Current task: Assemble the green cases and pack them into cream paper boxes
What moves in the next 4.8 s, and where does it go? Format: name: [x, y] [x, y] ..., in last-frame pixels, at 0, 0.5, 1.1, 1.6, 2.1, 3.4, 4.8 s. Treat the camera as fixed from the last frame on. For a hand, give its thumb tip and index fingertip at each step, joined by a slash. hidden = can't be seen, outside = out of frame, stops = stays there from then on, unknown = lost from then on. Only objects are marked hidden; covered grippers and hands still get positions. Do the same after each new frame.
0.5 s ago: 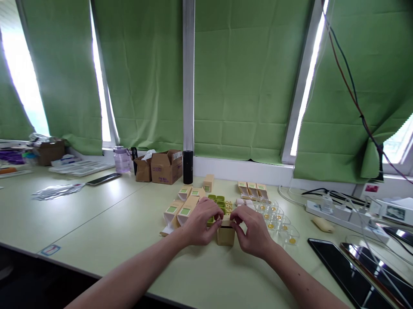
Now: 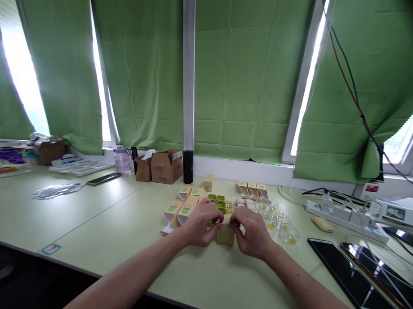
left hand: [219, 225]/[220, 226] [219, 227]/[218, 230] [215, 214]/[221, 218] [211, 216]/[217, 220] [212, 218]/[220, 220] [226, 232]/[238, 220] [226, 195]/[224, 190]
right hand: [236, 226]/[234, 228] [235, 229]/[235, 233] [239, 233]/[229, 217] [240, 225]/[233, 214] [240, 230]/[230, 219] [248, 213]/[242, 202] [239, 220]/[231, 206]

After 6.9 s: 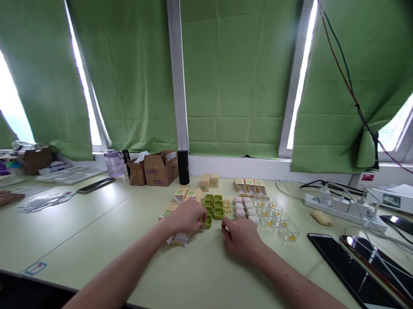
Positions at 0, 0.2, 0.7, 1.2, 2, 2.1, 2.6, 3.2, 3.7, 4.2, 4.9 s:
green hinged case: [207, 221] [207, 222] [221, 213] [220, 210] [220, 211] [220, 210] [221, 211] [220, 213] [214, 206] stops
left hand: [202, 226]/[202, 226] [200, 225]/[200, 229] [216, 221]/[215, 226] [217, 214]/[222, 201] [218, 215]/[221, 203] [219, 214]/[221, 207] [220, 207]/[217, 219] [217, 216]/[218, 204] [217, 213]/[215, 196] stops
right hand: [227, 231]/[227, 233] [228, 231]/[226, 232] [228, 223]/[224, 209] [233, 218]/[230, 203] [230, 214]/[231, 203] [231, 211]/[230, 206] [225, 219]/[227, 204] [226, 216]/[225, 210] [234, 209]/[231, 210] [237, 230]/[224, 225] [230, 216]/[229, 215]

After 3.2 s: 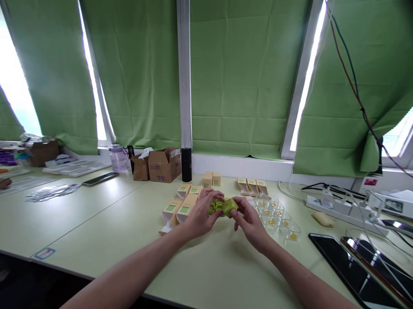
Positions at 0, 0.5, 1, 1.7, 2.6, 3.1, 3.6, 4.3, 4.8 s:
green hinged case: [225, 206] [219, 200] [219, 200] [219, 199] [223, 206] [224, 207] [222, 209] stops
small gold ring: hidden hidden hidden [231, 211] [234, 202] [231, 206] [231, 207] [231, 209] hidden
left hand: [221, 211]/[223, 198] [221, 207]/[220, 191] [223, 209]/[219, 192] [221, 208]/[219, 191] [225, 215]/[225, 199] [226, 216]/[226, 199] [227, 218]/[229, 202] [230, 220]/[230, 204] [229, 223]/[230, 205]
right hand: [231, 209]/[229, 204] [238, 205]/[234, 205] [240, 225]/[227, 221] [234, 210]/[233, 210] [235, 202]/[235, 202] [232, 209]/[233, 207] [236, 209]/[229, 208] [235, 210]/[231, 213] [233, 211]/[230, 216]

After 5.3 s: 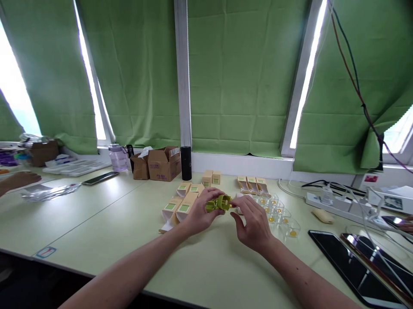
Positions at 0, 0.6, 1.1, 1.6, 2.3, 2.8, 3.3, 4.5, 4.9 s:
green hinged case: [221, 203] [225, 203] [225, 206] [225, 206] [226, 204] [230, 201] [226, 204] stops
left hand: [224, 211]/[225, 196] [221, 205]/[223, 200] [226, 205]/[222, 209] [226, 204]/[221, 208] [224, 203]/[218, 208] [216, 200]/[215, 197] [224, 210]/[227, 194] stops
right hand: [235, 211]/[229, 205] [235, 209]/[231, 197] [235, 212]/[229, 200] [234, 212]/[228, 200] [235, 209]/[230, 199] [238, 208]/[234, 196] [235, 210]/[230, 198] [234, 210]/[224, 203] [234, 210]/[224, 205]

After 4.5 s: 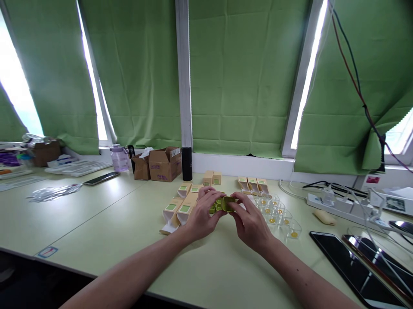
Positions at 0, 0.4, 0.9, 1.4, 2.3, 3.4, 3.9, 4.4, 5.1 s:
green hinged case: [225, 204] [225, 204] [225, 204] [231, 199] [226, 206] [223, 193] [224, 195] [223, 196] [220, 193]
white rounded insert: hidden hidden hidden hidden hidden [254, 214] [253, 214] [250, 211] [241, 194]
left hand: [224, 209]/[226, 197] [224, 210]/[226, 197] [225, 210]/[226, 196] [221, 210]/[225, 194] [228, 212]/[230, 198] [230, 203]/[222, 189] [229, 207]/[223, 191] [229, 205]/[221, 190] [227, 201]/[220, 187]
right hand: [235, 210]/[225, 203] [235, 210]/[225, 205] [235, 210]/[225, 203] [237, 202]/[235, 198] [236, 196]/[233, 212] [259, 214]/[255, 210] [261, 215]/[256, 212] [259, 214]/[253, 209] [244, 194]/[241, 194]

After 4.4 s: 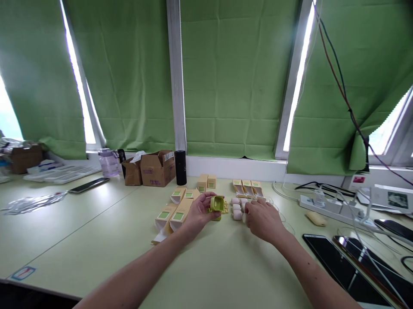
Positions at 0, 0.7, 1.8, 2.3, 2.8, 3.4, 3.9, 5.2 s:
green hinged case: [217, 204] [214, 201] [217, 205] [216, 207] [216, 211] [217, 214] [218, 214] [222, 210]
white rounded insert: [245, 218] [235, 202] [239, 205] [233, 206] [229, 211] stops
left hand: [223, 214]/[215, 198] [222, 210]/[214, 195] [223, 214]/[216, 198] [217, 215]/[217, 200] [220, 219]/[221, 205] [221, 220]/[222, 206] [223, 222]/[221, 208] [224, 210]/[227, 205]
right hand: [254, 221]/[248, 216] [239, 202]/[235, 202] [234, 212]/[235, 200] [233, 208]/[231, 203] [226, 214]/[225, 210] [225, 215]/[224, 215] [226, 212]/[224, 215] [230, 218]/[224, 207]

